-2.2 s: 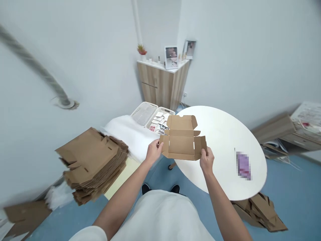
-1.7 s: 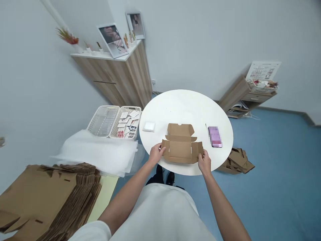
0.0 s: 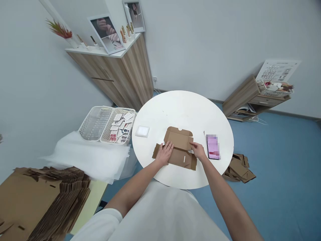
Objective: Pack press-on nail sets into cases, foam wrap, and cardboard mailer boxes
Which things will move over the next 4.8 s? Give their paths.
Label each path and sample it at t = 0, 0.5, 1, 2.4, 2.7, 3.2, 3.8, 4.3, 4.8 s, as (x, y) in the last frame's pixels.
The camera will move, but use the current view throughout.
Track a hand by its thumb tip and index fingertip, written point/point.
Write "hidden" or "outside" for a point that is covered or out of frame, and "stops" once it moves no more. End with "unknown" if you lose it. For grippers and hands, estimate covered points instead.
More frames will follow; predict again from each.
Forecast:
left hand: (168, 163)/(175, 146) (169, 165)/(175, 147) (157, 159)/(156, 150) (162, 153)/(161, 155) (161, 152)/(161, 154) (163, 156)/(160, 149) (166, 168)/(165, 147) (172, 168)/(169, 147) (174, 169)/(169, 148)
right hand: (192, 146)/(190, 142) (178, 167)/(178, 148) (178, 166)/(178, 148) (178, 171)/(175, 149) (176, 173)/(175, 149) (177, 172)/(174, 149) (183, 162)/(191, 149) (189, 162)/(189, 155) (188, 158)/(190, 158)

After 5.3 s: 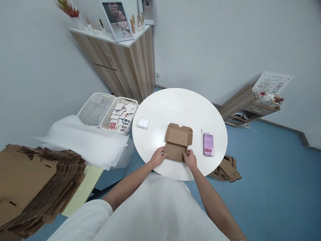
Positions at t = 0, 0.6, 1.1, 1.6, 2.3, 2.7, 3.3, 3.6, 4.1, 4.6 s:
brown cardboard mailer box: (178, 143) (181, 138) stops
white foam-wrapped nail case: (143, 123) (143, 123) (143, 123) (143, 123) (146, 127) (160, 133) (180, 143) stops
left hand: (166, 155)/(166, 148) (169, 148)/(169, 143) (167, 147)/(164, 143) (140, 127)/(136, 123) (140, 128)/(141, 125) (153, 136)/(154, 131) (175, 148)/(176, 146) (174, 150)/(174, 149) (172, 138)/(170, 135) (170, 127)/(173, 129)
right hand: (185, 154)/(187, 153) (190, 151)/(188, 150) (191, 154)/(193, 151) (151, 135)/(152, 133) (148, 131)/(149, 128) (163, 140)/(163, 136) (184, 150)/(183, 146) (181, 152)/(180, 149) (193, 144)/(192, 142) (198, 132)/(190, 132)

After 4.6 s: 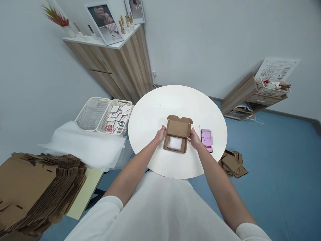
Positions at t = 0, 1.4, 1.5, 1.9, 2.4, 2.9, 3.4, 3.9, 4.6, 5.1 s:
brown cardboard mailer box: (178, 135) (174, 145) (174, 145) (174, 144) (174, 143) (174, 141) (174, 141) (174, 142) (173, 150) (173, 154)
left hand: (163, 125)/(167, 127) (163, 148)/(161, 143) (164, 149)/(164, 144) (168, 147)/(166, 144) (165, 142)/(164, 137) (165, 142)/(165, 136) (166, 141)/(165, 137) (165, 139)/(165, 138) (164, 154)/(163, 146) (163, 154)/(160, 148)
right hand: (194, 129)/(186, 129) (184, 152)/(186, 145) (184, 154)/(185, 146) (188, 147)/(186, 142) (188, 142)/(185, 141) (187, 138)/(185, 140) (187, 139)/(185, 141) (187, 142)/(186, 139) (184, 157)/(185, 154) (182, 159)/(186, 154)

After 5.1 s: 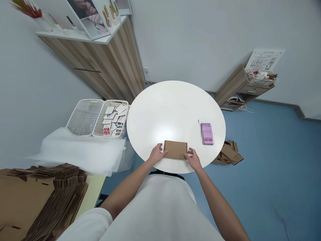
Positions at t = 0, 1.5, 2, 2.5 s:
brown cardboard mailer box: (176, 150) (256, 155) (249, 136) (249, 136)
left hand: (167, 151)/(163, 145) (268, 159)/(261, 147) (229, 166)/(226, 160) (176, 159)/(174, 154)
right hand: (186, 153)/(189, 148) (277, 171)/(280, 170) (239, 171)/(236, 165) (187, 155)/(184, 153)

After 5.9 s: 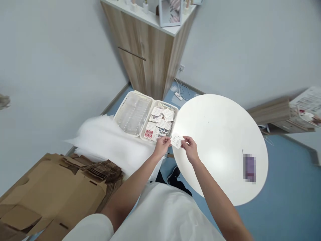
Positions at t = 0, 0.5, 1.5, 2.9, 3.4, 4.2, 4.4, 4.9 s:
white press-on nail card: (177, 141) (218, 173) (244, 188) (241, 188) (236, 183) (192, 153) (185, 148) (183, 147)
left hand: (171, 141)/(172, 141) (211, 173)/(210, 167) (240, 194)/(233, 184) (234, 194)/(232, 177) (230, 188)/(228, 181) (188, 160)/(186, 149) (181, 155)/(180, 145) (179, 155)/(177, 144)
right hand: (184, 141)/(183, 139) (225, 171)/(221, 167) (247, 185)/(238, 177) (239, 196)/(241, 178) (235, 188)/(234, 173) (194, 159)/(195, 147) (186, 154)/(188, 142) (184, 154)/(188, 145)

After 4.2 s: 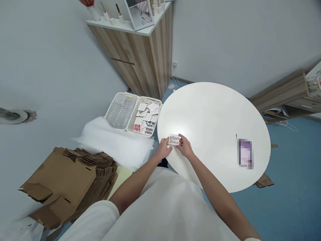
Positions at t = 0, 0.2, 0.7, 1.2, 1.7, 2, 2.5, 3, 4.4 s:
white press-on nail card: (174, 140) (168, 136) (167, 136) (166, 130) (166, 127) (167, 127) (166, 128) (166, 128) hidden
left hand: (172, 147)/(170, 138) (166, 144)/(165, 135) (164, 144)/(163, 135) (163, 138)/(164, 129) (163, 137)/(163, 127) (163, 137)/(164, 127) (163, 146)/(162, 136) (142, 164)/(142, 157) (112, 101)/(114, 102)
right hand: (177, 146)/(179, 135) (171, 142)/(173, 131) (170, 143)/(175, 134) (168, 137)/(173, 130) (168, 135)/(173, 128) (168, 135)/(173, 128) (170, 141)/(174, 132) (164, 149)/(165, 143) (124, 102)/(124, 97)

